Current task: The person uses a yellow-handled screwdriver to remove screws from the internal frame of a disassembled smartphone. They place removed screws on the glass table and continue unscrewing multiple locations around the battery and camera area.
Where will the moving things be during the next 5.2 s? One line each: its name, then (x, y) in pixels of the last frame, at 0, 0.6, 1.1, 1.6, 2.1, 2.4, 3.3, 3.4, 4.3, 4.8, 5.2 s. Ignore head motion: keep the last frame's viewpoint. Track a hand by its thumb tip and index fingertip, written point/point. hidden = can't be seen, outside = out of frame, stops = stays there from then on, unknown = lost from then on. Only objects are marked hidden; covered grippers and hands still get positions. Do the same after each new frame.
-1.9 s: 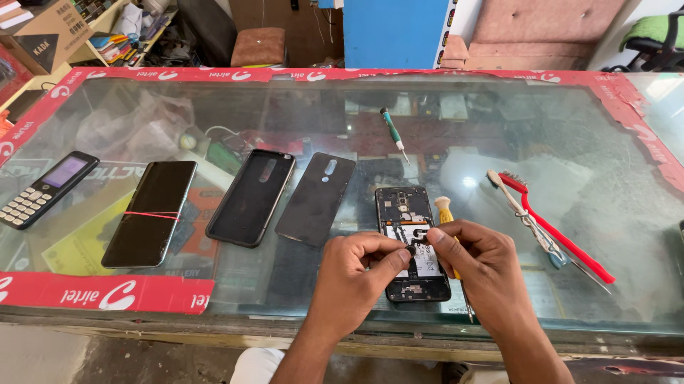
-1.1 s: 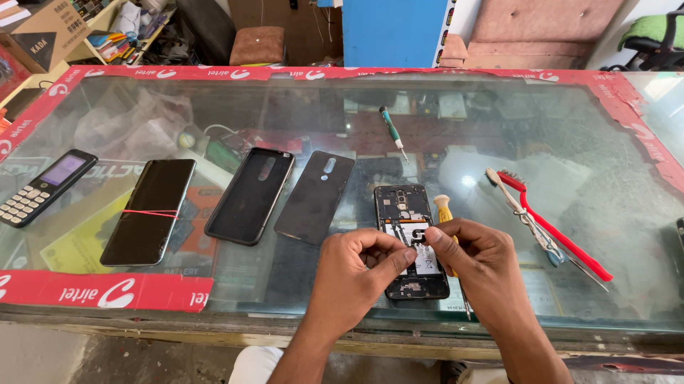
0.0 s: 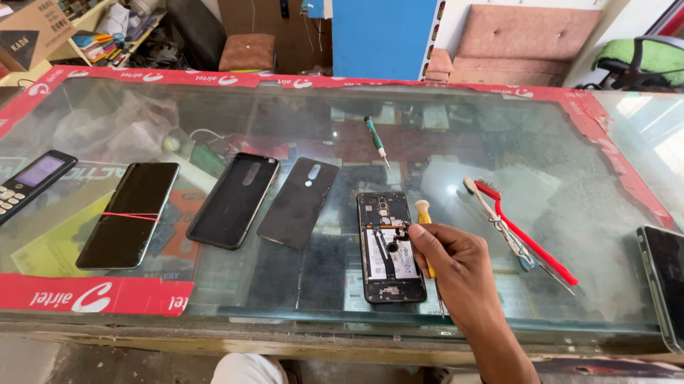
yellow-handled screwdriver: (425, 223) (425, 223) (425, 223) (425, 223) (425, 223) (425, 223) (493, 226) (501, 229) (482, 216) (476, 214) (473, 214)
disassembled smartphone with exposed battery: (390, 246) (390, 246) (390, 246) (390, 246) (390, 246) (390, 246) (390, 246) (398, 253) (397, 232) stops
small black fingerprint sensor flex cable: (398, 238) (404, 240) (401, 238) (401, 239) (397, 233) (394, 237) hidden hidden (320, 247) stops
left hand: (504, 380)/(501, 363) outside outside/(538, 381) outside/(499, 371) (376, 251)/(368, 225) (398, 246)/(391, 244) (369, 238)/(362, 223) (404, 254)/(402, 220) (407, 254)/(405, 227) (403, 252)/(401, 225) (405, 249)/(403, 220)
right hand: (417, 227)/(409, 254) (420, 231)/(408, 245) (417, 229)/(404, 241) (417, 230)/(405, 241) (419, 230)/(403, 238) (418, 237)/(411, 242) (488, 218)/(526, 203) (501, 222)/(538, 209) (461, 234)/(520, 181) (456, 234)/(513, 183) (456, 229)/(511, 181)

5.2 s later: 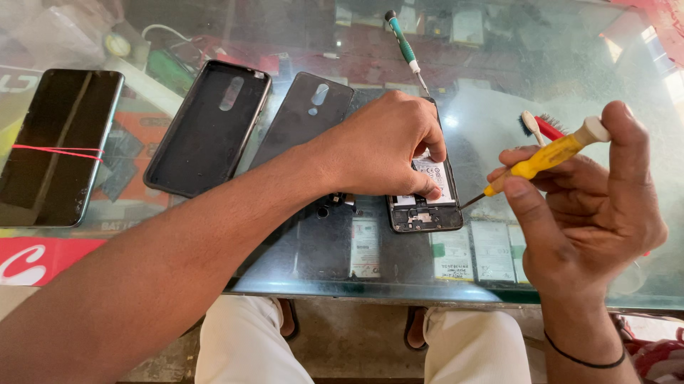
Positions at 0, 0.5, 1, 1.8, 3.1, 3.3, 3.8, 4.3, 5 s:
yellow-handled screwdriver: (545, 160) (533, 155) (524, 143) (517, 130) (513, 126) (509, 126) (517, 125) (536, 128) (570, 131)
disassembled smartphone with exposed battery: (422, 171) (423, 163) (415, 154) (411, 149) (405, 143) (404, 143) (404, 142) (401, 137) (404, 143)
left hand: (434, 198)/(432, 161) (435, 190)/(434, 155) (429, 184)/(426, 151) (424, 177)/(422, 147) (417, 170)/(416, 142) (417, 170)/(415, 143) (417, 165)/(419, 138) (433, 181)/(436, 171) (447, 186)/(451, 184)
right hand: (511, 178)/(609, 115) (481, 180)/(585, 101) (488, 164)/(580, 94) (485, 158)/(586, 96) (482, 151)/(567, 103) (481, 153)/(563, 102) (486, 154)/(573, 105) (508, 157)/(602, 109) (535, 158)/(643, 113)

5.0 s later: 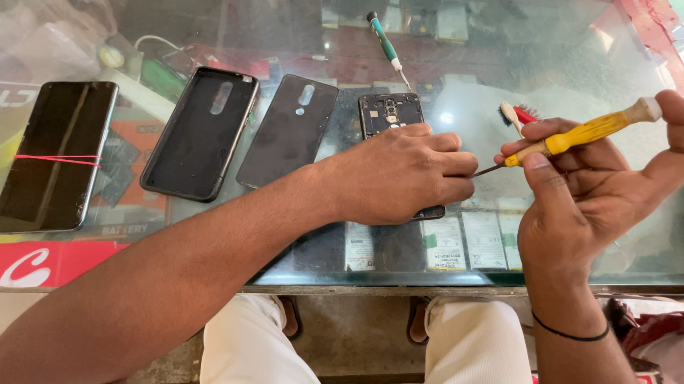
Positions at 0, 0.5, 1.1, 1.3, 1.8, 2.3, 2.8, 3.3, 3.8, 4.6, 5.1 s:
yellow-handled screwdriver: (572, 138) (560, 145) (557, 149) (558, 149) (526, 158) (518, 161) (519, 161) (517, 162) (518, 162) (522, 160) (532, 161)
left hand: (446, 198)/(451, 195) (427, 205)/(429, 210) (421, 208)/(431, 214) (419, 202)/(423, 209) (419, 211)/(423, 204) (417, 211)/(419, 209) (416, 213)/(418, 211) (416, 212)/(416, 212) (416, 212)/(421, 211) (416, 210)/(425, 213) (426, 224)/(430, 214)
right hand: (536, 165)/(647, 115) (528, 170)/(630, 125) (522, 167)/(627, 122) (523, 171)/(629, 123) (490, 175)/(587, 132) (482, 178)/(570, 132) (485, 176)/(575, 133) (483, 177)/(573, 133) (482, 177)/(574, 135) (488, 176)/(581, 134) (499, 182)/(596, 142)

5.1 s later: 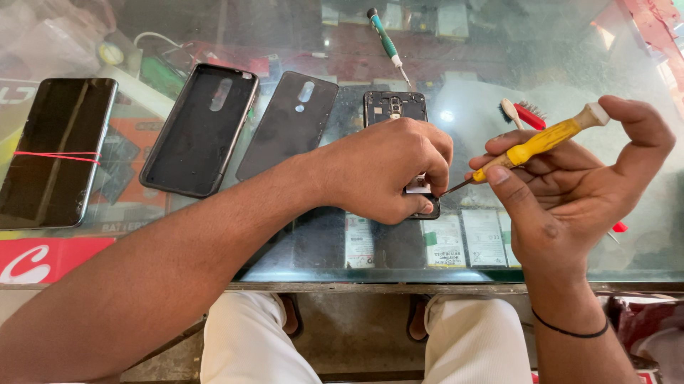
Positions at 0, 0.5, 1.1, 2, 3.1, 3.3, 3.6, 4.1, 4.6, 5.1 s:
yellow-handled screwdriver: (532, 147) (566, 148) (537, 153) (557, 135) (508, 158) (500, 163) (478, 161) (495, 164) stops
left hand: (427, 212)/(430, 202) (425, 201)/(423, 204) (183, 109)/(166, 109) (406, 178)/(424, 146) (416, 201)/(436, 177) (416, 201)/(435, 178) (416, 199)/(435, 176) (415, 199)/(433, 177) (416, 197)/(434, 176) (419, 200)/(439, 180)
right hand: (500, 169)/(595, 127) (531, 166)/(647, 119) (545, 155)/(535, 137) (515, 155)/(546, 127) (465, 184)/(566, 131) (455, 186)/(553, 119) (449, 202)/(525, 120) (450, 196)/(535, 122) (436, 214)/(529, 124) (446, 193)/(538, 117)

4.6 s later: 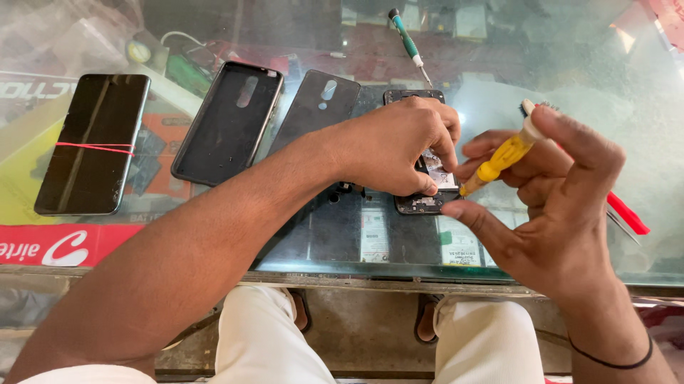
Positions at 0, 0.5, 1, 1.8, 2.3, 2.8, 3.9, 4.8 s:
yellow-handled screwdriver: (501, 159) (503, 159) (525, 160) (556, 163) (555, 163) (552, 165) (561, 164) (581, 160)
left hand: (429, 192)/(447, 172) (431, 195)/(451, 176) (431, 195)/(451, 175) (432, 195)/(453, 176) (430, 193)/(450, 176) (435, 194)/(451, 185) (444, 205)/(437, 200) (451, 166)/(441, 156)
right hand: (449, 206)/(540, 122) (459, 187)/(548, 116) (481, 185)/(576, 137) (513, 183)/(618, 144) (511, 177)/(616, 144) (507, 182)/(611, 146) (516, 184)/(626, 147) (540, 171)/(633, 141)

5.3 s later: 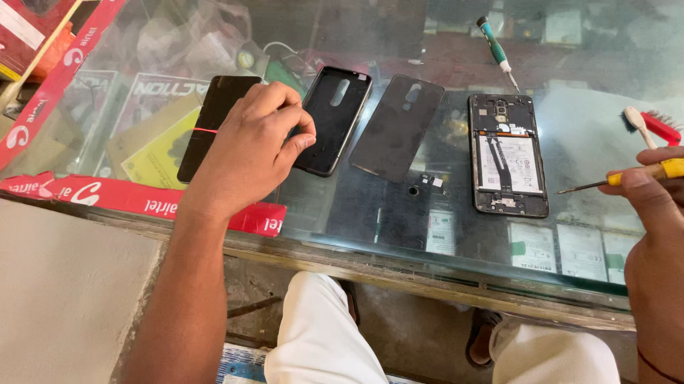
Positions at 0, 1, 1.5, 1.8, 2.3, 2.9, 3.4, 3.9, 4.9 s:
yellow-handled screwdriver: (647, 174) outside (671, 164) (648, 165) (638, 166) (580, 151) (605, 161) (606, 163) (640, 174)
left hand: (314, 139)/(305, 133) (316, 185)/(310, 176) (490, 236)/(490, 213) (502, 226)/(501, 215) (499, 222)/(498, 213) stops
right hand: (637, 169)/(647, 156) (632, 166)/(650, 153) (610, 187)/outside (587, 186)/outside (575, 187)/outside (544, 175)/(626, 108) (546, 201)/(659, 125) (557, 190)/(664, 116) (580, 194)/outside

